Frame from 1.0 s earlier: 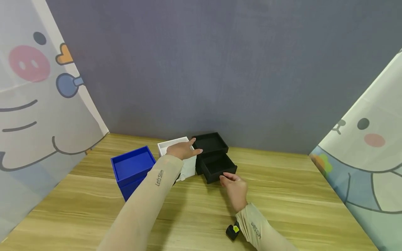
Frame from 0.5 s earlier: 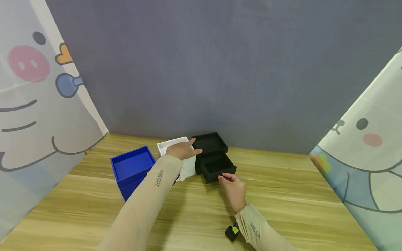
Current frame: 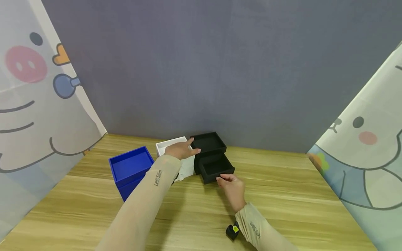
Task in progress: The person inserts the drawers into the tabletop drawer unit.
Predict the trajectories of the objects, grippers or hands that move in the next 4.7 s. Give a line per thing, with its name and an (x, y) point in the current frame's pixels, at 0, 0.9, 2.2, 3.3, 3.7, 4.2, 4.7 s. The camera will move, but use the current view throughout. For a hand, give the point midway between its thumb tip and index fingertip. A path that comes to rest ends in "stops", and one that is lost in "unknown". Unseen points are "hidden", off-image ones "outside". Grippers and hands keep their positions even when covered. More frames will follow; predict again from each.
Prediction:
black drawer: (217, 168) (216, 168) (215, 166) (212, 163) (209, 162) stops
right hand: (218, 180) (218, 178) (218, 179) (214, 170) (210, 166) stops

